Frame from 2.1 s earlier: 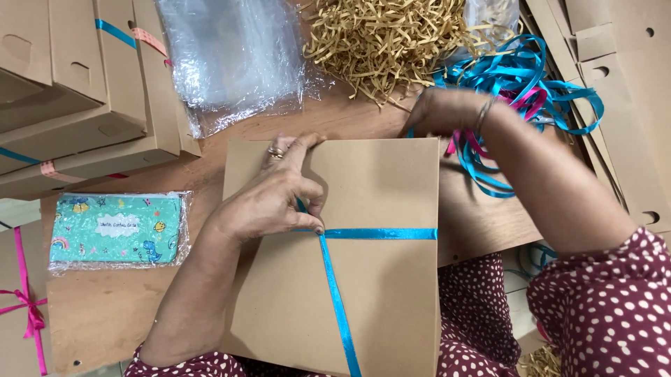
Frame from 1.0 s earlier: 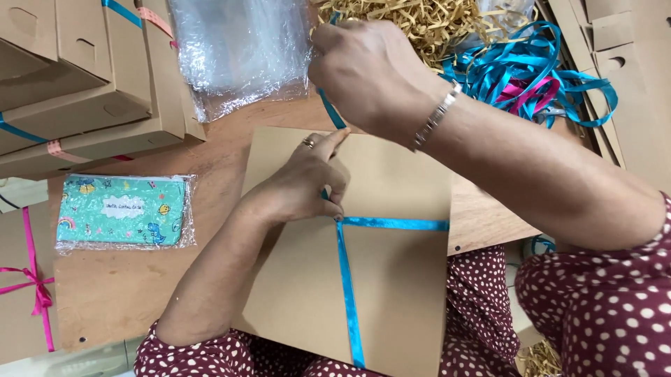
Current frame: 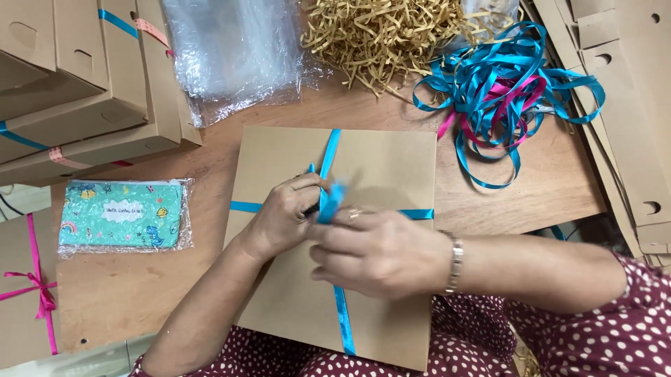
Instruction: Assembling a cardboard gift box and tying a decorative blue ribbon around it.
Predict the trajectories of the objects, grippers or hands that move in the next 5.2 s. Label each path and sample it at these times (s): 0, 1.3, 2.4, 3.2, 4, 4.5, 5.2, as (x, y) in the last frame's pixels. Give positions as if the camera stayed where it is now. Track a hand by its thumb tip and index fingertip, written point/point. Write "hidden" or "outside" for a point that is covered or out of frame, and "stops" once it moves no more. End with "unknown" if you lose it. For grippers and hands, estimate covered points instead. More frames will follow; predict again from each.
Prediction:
brown cardboard gift box: (333, 239) (323, 190) (319, 192) (321, 186) (322, 191) (325, 186) (342, 182)
blue satin ribbon: (327, 209) (336, 168) (329, 160) (328, 168) (326, 177) (326, 173) (344, 170)
left hand: (330, 213)/(327, 206) (354, 154)/(341, 152) (340, 142)/(323, 147) (305, 220)/(300, 221) (307, 279)/(304, 281) (295, 275)/(294, 281) (295, 260)/(294, 263)
right hand: (318, 262)/(318, 255) (359, 173)/(349, 147) (329, 161)/(331, 162) (333, 161)/(341, 166) (334, 159)/(342, 165) (333, 161)/(341, 164) (351, 159)/(362, 161)

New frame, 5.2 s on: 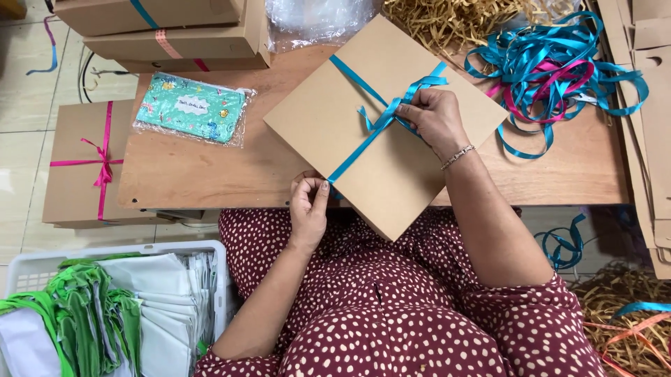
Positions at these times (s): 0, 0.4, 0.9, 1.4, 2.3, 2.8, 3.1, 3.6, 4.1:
brown cardboard gift box: (385, 124) (384, 123) (387, 125) (389, 126) (390, 128) (389, 127) (391, 127) (394, 125) (398, 132)
blue satin ribbon: (389, 113) (393, 111) (396, 112) (398, 110) (402, 109) (401, 107) (402, 110) (401, 111) (403, 122)
left hand: (326, 183)/(324, 188) (331, 192)/(322, 182) (329, 197)/(324, 191) (324, 191)/(319, 185) (401, 118)/(400, 109) (403, 109)/(400, 118) (395, 117)/(403, 118) (402, 103)/(400, 107) (405, 107)/(401, 108)
right hand: (397, 107)/(406, 110) (403, 102)/(414, 107) (403, 105)/(414, 110) (404, 104)/(416, 110) (404, 106)/(414, 113) (406, 106)/(411, 114) (398, 109)/(394, 107) (398, 119)/(396, 119) (394, 130)/(392, 131)

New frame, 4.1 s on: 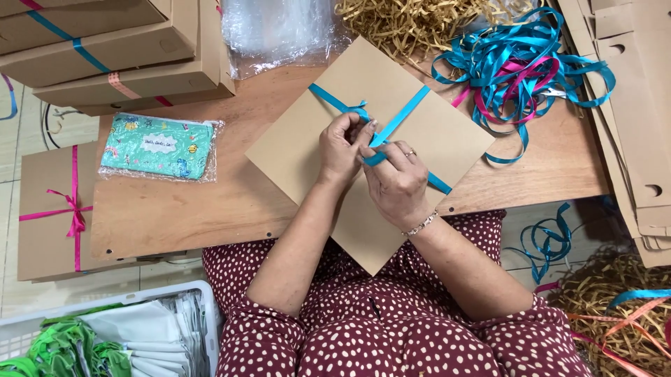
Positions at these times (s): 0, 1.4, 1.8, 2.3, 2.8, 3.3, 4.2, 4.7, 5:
brown cardboard gift box: (369, 152) (366, 150) (369, 149) (364, 154) (354, 158) stops
left hand: (374, 123)/(370, 123) (378, 121)/(373, 126) (385, 131)/(380, 131) (381, 122)/(374, 122) (388, 135)/(377, 132) (382, 137)/(378, 131) (382, 145)/(375, 134) (378, 149)/(371, 144) (372, 147)/(371, 135)
right hand: (363, 152)/(362, 153) (368, 168)/(364, 170) (367, 167)/(367, 174) (352, 170)/(352, 177) (352, 173)/(347, 174) (352, 175)/(344, 170) (389, 136)/(374, 125) (373, 127)/(374, 120) (393, 121)/(395, 119)

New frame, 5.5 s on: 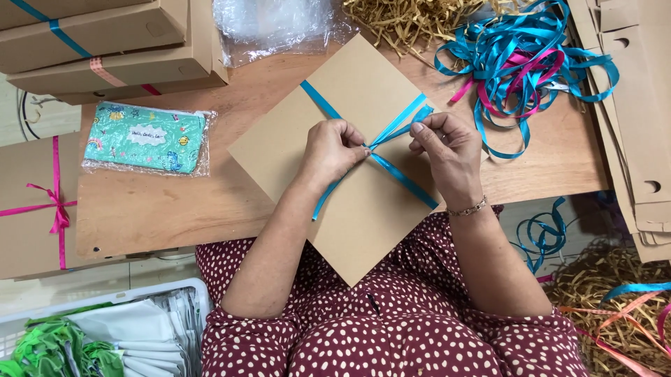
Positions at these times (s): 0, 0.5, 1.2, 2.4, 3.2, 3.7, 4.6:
left hand: (363, 152)/(361, 142) (363, 155)/(365, 154) (362, 153)/(360, 156) (363, 151)/(353, 149) (354, 146)/(355, 157) stops
right hand: (415, 123)/(417, 125) (416, 128)/(417, 134) (386, 186)/(393, 191) (368, 160)/(370, 143) (371, 142)/(348, 135) (359, 134)/(351, 119) (367, 137)/(354, 133)

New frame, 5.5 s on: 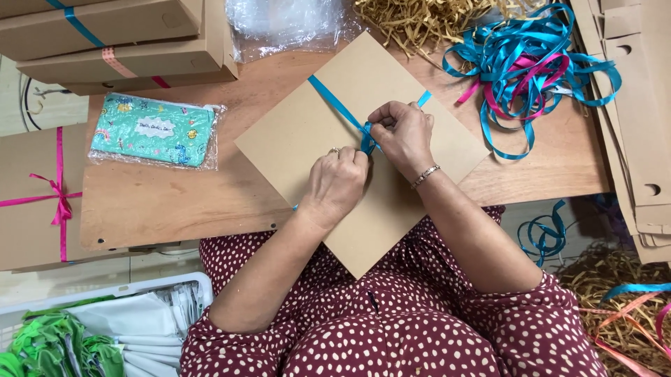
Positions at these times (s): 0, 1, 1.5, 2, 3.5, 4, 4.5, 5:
left hand: (354, 165)/(356, 168) (362, 175)/(351, 176) (359, 169)/(367, 143) (356, 168)/(371, 156) (358, 170)/(373, 148) (358, 169)/(373, 149) (353, 166)/(354, 161) (363, 160)/(365, 158)
right hand: (377, 128)/(372, 123) (381, 140)/(378, 129) (390, 159)/(382, 140) (388, 135)/(396, 117) (383, 127)/(396, 138) (384, 124)/(386, 127) (370, 135)/(371, 136) (372, 138)/(372, 136)

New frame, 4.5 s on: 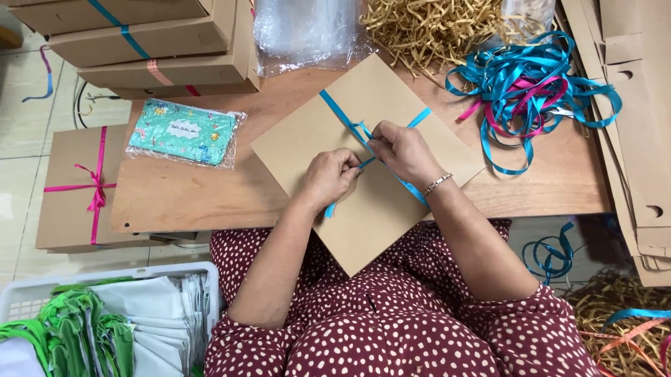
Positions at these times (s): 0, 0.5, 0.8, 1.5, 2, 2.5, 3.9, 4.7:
left hand: (357, 172)/(358, 168) (365, 166)/(367, 164) (367, 163)/(371, 153) (374, 153)/(373, 143) (359, 145)/(365, 133) (351, 151)/(356, 147) (372, 171)/(371, 161) (367, 156)/(373, 149)

